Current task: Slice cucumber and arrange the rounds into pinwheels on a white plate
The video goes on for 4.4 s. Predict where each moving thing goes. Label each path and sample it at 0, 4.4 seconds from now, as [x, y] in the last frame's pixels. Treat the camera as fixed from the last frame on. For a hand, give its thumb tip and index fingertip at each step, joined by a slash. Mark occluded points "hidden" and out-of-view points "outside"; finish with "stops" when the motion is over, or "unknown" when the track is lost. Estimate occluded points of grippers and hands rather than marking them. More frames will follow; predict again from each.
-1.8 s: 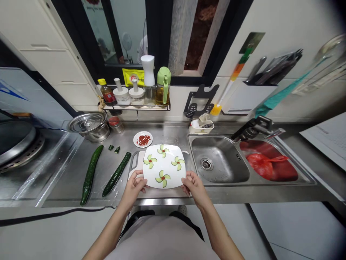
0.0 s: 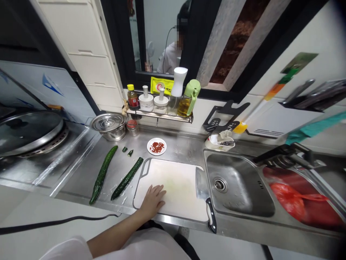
left hand: [162, 200]/[167, 192] [173, 183]/[175, 183]

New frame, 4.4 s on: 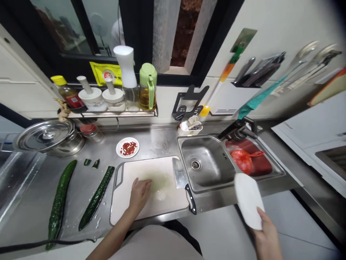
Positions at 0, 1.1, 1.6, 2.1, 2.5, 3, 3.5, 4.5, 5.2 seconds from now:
empty white square plate: [249, 200] [158, 149] [157, 147] stops
cucumber with a cut end: [97, 197] [97, 197] [97, 197] [97, 197] [97, 197] [97, 197] [98, 195] [98, 189] [123, 194]
left hand: [149, 184]/[152, 182] [150, 157]/[148, 157] [151, 155]/[148, 155] [149, 158]/[147, 152] [148, 159]/[145, 151] [148, 157]/[141, 150] [110, 180]/[108, 173] [108, 181]/[107, 171] [133, 191]/[138, 180]
right hand: [254, 206]/[258, 204] [169, 151]/[170, 146] [168, 148]/[168, 143] [168, 148]/[168, 143] [168, 148]/[168, 143] [168, 146]/[171, 142] [185, 174]/[184, 174] [185, 184]/[185, 176] [185, 186]/[184, 182]

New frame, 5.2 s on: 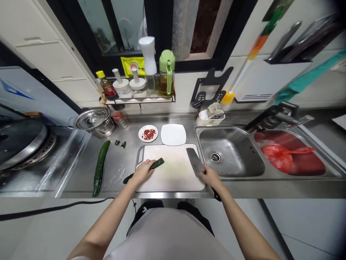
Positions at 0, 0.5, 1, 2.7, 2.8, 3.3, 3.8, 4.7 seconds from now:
black-handled kitchen knife: [200, 170] [192, 169] [175, 166] [165, 167] stops
left hand: [152, 169]/[156, 161] [159, 166]/[161, 158] [158, 167]/[162, 161] stops
right hand: [201, 171]/[200, 168] [194, 172]/[193, 171] [179, 169]/[179, 169] [171, 175]/[169, 173] stops

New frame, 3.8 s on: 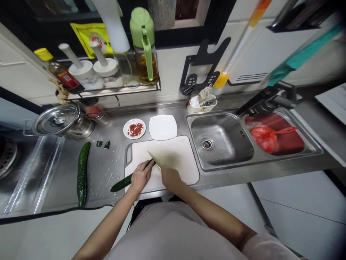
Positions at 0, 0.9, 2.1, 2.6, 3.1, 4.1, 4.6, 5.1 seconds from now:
black-handled kitchen knife: [158, 163] [158, 162] [170, 157] [173, 161] [177, 160] [169, 156] [157, 163] [156, 163]
thin cucumber round: hidden hidden [157, 153] [156, 158] [139, 147] [136, 148] stops
left hand: [150, 168]/[154, 161] [150, 168]/[154, 160] [141, 152]/[143, 147] [153, 156]/[154, 155] [136, 147]/[137, 145] [143, 161]/[145, 159] [151, 166]/[154, 162] [151, 166]/[154, 162]

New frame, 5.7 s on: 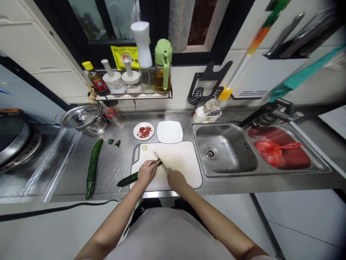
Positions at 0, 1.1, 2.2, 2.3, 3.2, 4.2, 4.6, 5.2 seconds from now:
black-handled kitchen knife: [163, 165] [163, 166] [162, 164] [162, 165] [176, 164] [182, 165] [182, 164] [178, 159]
thin cucumber round: hidden hidden hidden hidden [161, 158] [147, 148] stops
left hand: [157, 165]/[160, 162] [156, 165]/[160, 162] [156, 165]/[159, 162] [156, 165]/[159, 162] [156, 155]/[156, 152] [146, 148]/[146, 148] [145, 147]/[146, 146] [146, 148]/[147, 148]
right hand: [169, 174]/[168, 172] [169, 174]/[168, 174] [169, 174]/[166, 173] [169, 174]/[166, 173] [181, 166]/[176, 159] [187, 169]/[184, 160] [187, 169]/[184, 160] [183, 164]/[181, 161]

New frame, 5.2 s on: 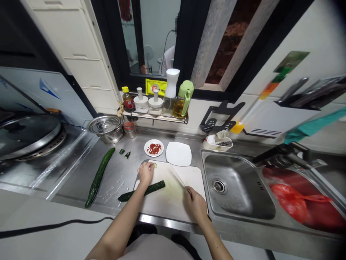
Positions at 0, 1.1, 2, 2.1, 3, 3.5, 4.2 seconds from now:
black-handled kitchen knife: [183, 185] [167, 186] stops
left hand: [153, 166]/[154, 166] [161, 186]/[163, 184] stops
right hand: [188, 191]/[186, 188] [172, 196]/[171, 193] [173, 200]/[170, 198] stops

